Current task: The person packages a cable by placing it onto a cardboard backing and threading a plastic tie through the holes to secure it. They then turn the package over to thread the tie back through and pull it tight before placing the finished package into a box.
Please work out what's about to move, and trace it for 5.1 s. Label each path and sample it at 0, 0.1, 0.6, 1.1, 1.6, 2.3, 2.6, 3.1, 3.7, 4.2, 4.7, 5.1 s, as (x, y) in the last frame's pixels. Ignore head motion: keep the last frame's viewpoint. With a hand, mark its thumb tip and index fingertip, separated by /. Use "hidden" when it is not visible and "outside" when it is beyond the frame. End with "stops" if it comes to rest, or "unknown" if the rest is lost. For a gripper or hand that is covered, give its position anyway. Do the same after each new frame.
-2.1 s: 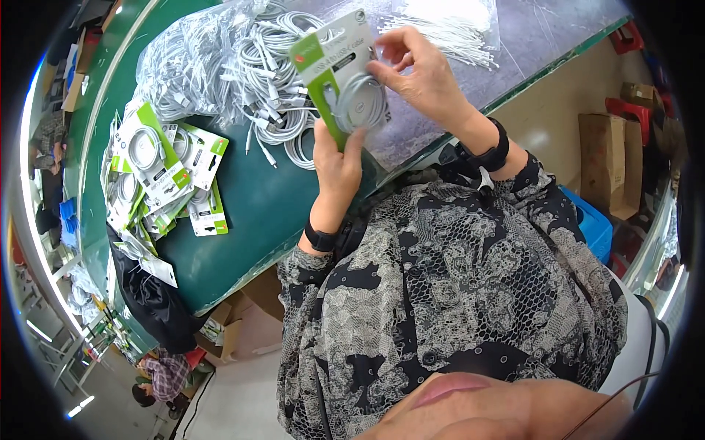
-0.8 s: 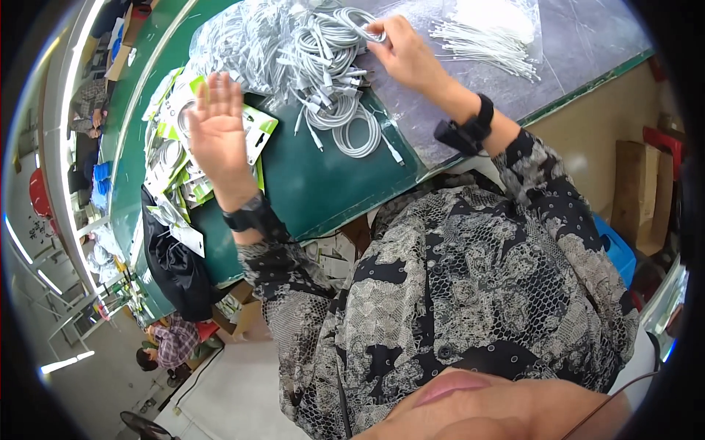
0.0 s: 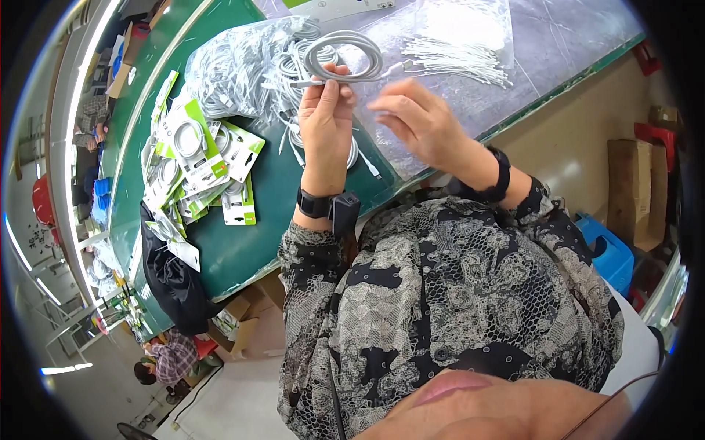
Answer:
coiled white USB cable: (344, 56) (353, 57) (361, 71) (366, 82) (374, 90) (370, 92) (386, 96) (390, 103) (406, 119) (408, 131) (398, 67) (419, 36)
left hand: (326, 81)/(331, 66) (332, 83)/(338, 69) (331, 94)/(349, 75) (345, 106)/(360, 86) (342, 112)/(362, 93) (346, 113)/(362, 95) (360, 115)/(378, 98) (354, 113)/(361, 95) (389, 117)/(388, 108) (384, 111)/(396, 130) (389, 44)/(383, 66) outside
right hand: (381, 112)/(371, 96) (386, 110)/(375, 105) (427, 73)/(402, 67) (397, 100)/(393, 89) (405, 115)/(408, 108) (415, 92)/(404, 73) (417, 85)/(397, 72) (420, 90)/(397, 76) (416, 97)/(399, 93) (414, 119)/(412, 132) (420, 69)/(408, 85) (441, 45)/(423, 46)

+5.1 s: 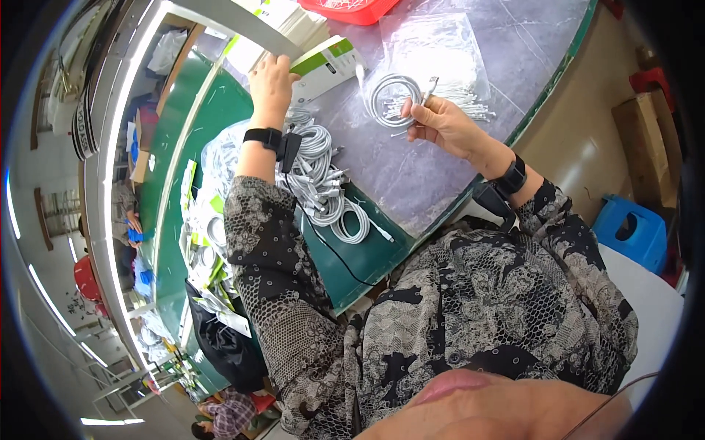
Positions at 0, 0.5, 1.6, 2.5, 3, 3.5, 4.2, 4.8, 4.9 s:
coiled white USB cable: (393, 100) (367, 93) (366, 115) (384, 129) (395, 143) (393, 143) (393, 156) (343, 154) (336, 156)
green and white backing card: (323, 68) (341, 76) (362, 114) (378, 128) (390, 142) (386, 143) (389, 154) (352, 151) (348, 151)
left hand: (293, 67)/(280, 61) (308, 72)/(306, 67) (361, 132)/(355, 121) (394, 151)/(373, 129) (398, 163)/(383, 141) (395, 163)/(376, 145) (406, 176)/(388, 155) (359, 174)/(339, 158) (351, 175)/(332, 160)
right hand: (414, 104)/(400, 108) (384, 102)/(372, 100) (412, 128)/(414, 111) (414, 146)/(404, 139) (428, 150)/(415, 148) (416, 170)/(386, 140) (417, 164)/(377, 142) (450, 98)/(452, 90) (447, 107)/(448, 99)

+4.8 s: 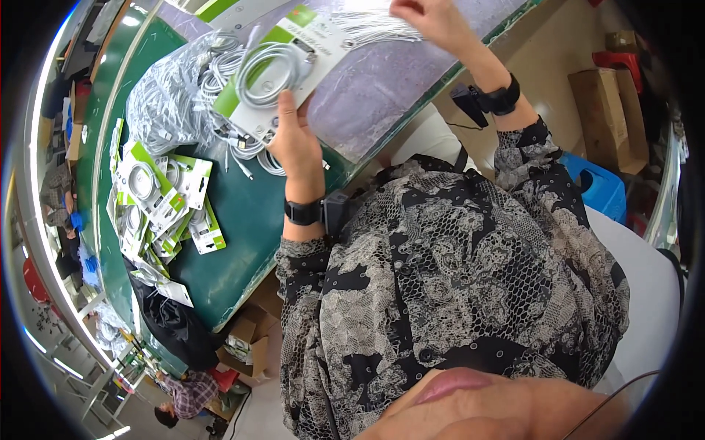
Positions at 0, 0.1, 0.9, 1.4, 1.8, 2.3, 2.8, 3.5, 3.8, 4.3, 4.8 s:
coiled white USB cable: (270, 75) (262, 77) (275, 58) (305, 31) (305, 34) (306, 35) (308, 36) (317, 42) (328, 43) (323, 43) (350, 45)
green and white backing card: (281, 75) (276, 75) (296, 52) (326, 30) (331, 28) (334, 30) (335, 30) (353, 41) (364, 42) (354, 48) (348, 48)
thin white plastic tie: hidden hidden (368, 50) (361, 44) (350, 54) (346, 59) (349, 61) (371, 76) (370, 79) (370, 84) (371, 68)
left hand: (287, 94)/(266, 81) (278, 96)/(257, 84) (282, 77)/(282, 68) (299, 58)/(310, 48) (298, 58)/(312, 46) (299, 60)/(317, 44) (302, 62)/(323, 43) (323, 65)/(334, 51) (338, 70)/(351, 59) (340, 70)/(347, 58) (356, 74)/(352, 58)
right hand: (395, 16)/(398, 9) (391, 28)/(393, 21) (385, 51)/(378, 51) (373, 57)/(373, 51) (363, 57)/(365, 51) (363, 61)/(364, 54) (364, 65)/(366, 57) (376, 69)/(366, 54) (383, 69)/(374, 56) (407, 93)/(404, 83) (390, 73)/(386, 70)

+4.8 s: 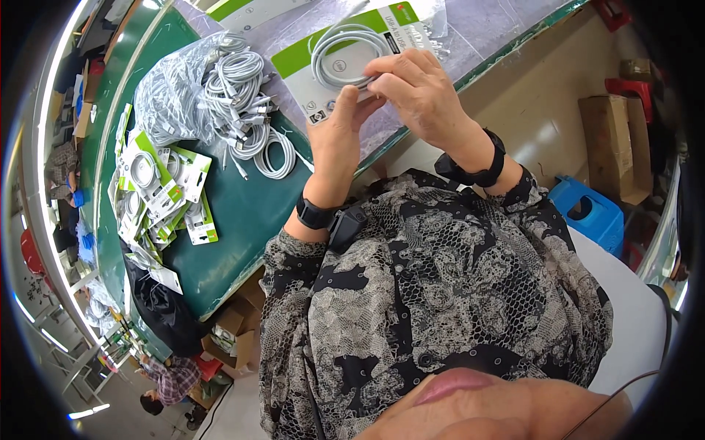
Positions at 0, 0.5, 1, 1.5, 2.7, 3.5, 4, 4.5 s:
coiled white USB cable: (349, 58) (384, 65) (437, 84) (362, 50) hidden hidden hidden (351, 79)
green and white backing card: (347, 60) (367, 65) (402, 88) (340, 51) (442, 128) (446, 133) (444, 132) (334, 46)
left hand: (352, 88)/(351, 70) (366, 95)/(353, 82) (388, 115)/(377, 88) (356, 100)/(329, 70) (397, 134)/(402, 110) (407, 139)/(414, 116) (407, 144)/(411, 117) (335, 78)/(330, 68)
right hand: (386, 89)/(381, 86) (392, 97)/(387, 92) (394, 100)/(389, 90) (377, 87)/(375, 67) (383, 136)/(372, 105) (422, 146)/(416, 128) (437, 159)/(433, 147) (387, 123)/(387, 114)

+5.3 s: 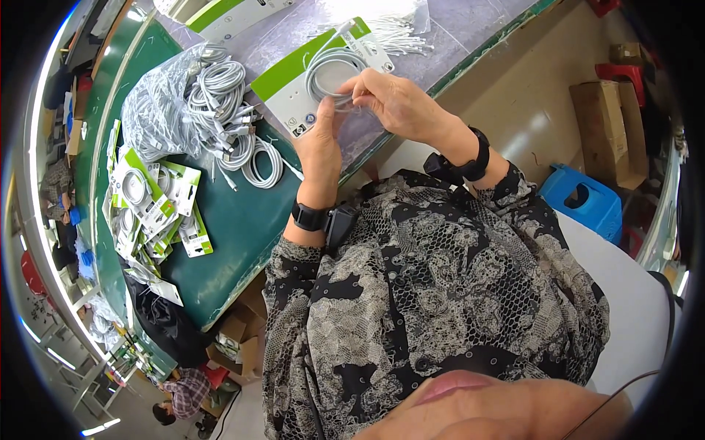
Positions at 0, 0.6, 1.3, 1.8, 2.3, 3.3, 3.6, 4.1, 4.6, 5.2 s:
coiled white USB cable: (336, 77) (337, 83) (337, 83) (339, 85) (345, 88) (341, 85) (342, 85) (332, 87) (343, 92) (341, 86)
green and white backing card: (322, 77) (334, 77) (340, 77) (335, 80) (334, 82) (332, 83) (332, 84) (335, 83) (352, 87) (344, 82)
thin white plastic tie: hidden hidden (362, 99) (355, 102) (356, 104) (353, 102) (357, 99) (357, 111) (361, 127) (361, 108)
left hand: (329, 99)/(319, 86) (336, 102)/(326, 85) (334, 106)/(325, 88) (339, 108)/(322, 89) (345, 110)/(335, 99) (343, 107)/(336, 97) (347, 107)/(339, 96) (329, 109)/(322, 93) (335, 119)/(331, 101) (330, 112)/(332, 93)
right hand: (360, 98)/(361, 92) (369, 75)/(367, 71) (369, 100)/(364, 94) (372, 99)/(369, 92) (373, 102)/(371, 95) (364, 104)/(363, 97) (373, 92)/(366, 84) (403, 65)/(397, 56) (375, 116)/(365, 102) (393, 113)/(380, 108)

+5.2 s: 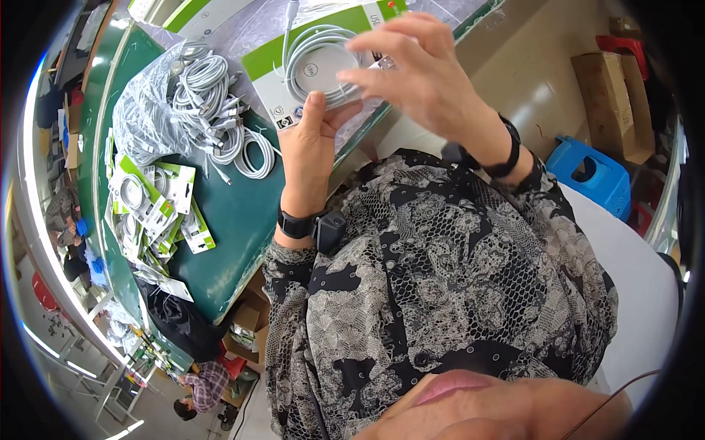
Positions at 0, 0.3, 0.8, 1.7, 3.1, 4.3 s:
coiled white USB cable: (325, 67) (320, 67) (304, 70) (324, 72) (321, 88) (360, 174)
green and white backing card: (327, 63) (320, 68) (312, 69) (320, 81) (316, 79) (346, 170)
left hand: (314, 95)/(317, 75) (326, 103)/(316, 75) (313, 99)/(308, 80) (304, 102)/(296, 89) (315, 108)/(299, 91) (351, 160)/(342, 150)
right hand: (380, 90)/(365, 86) (370, 84)/(342, 80) (346, 89)/(326, 73) (331, 135)/(325, 135) (341, 85)/(338, 63) (362, 149)/(341, 127)

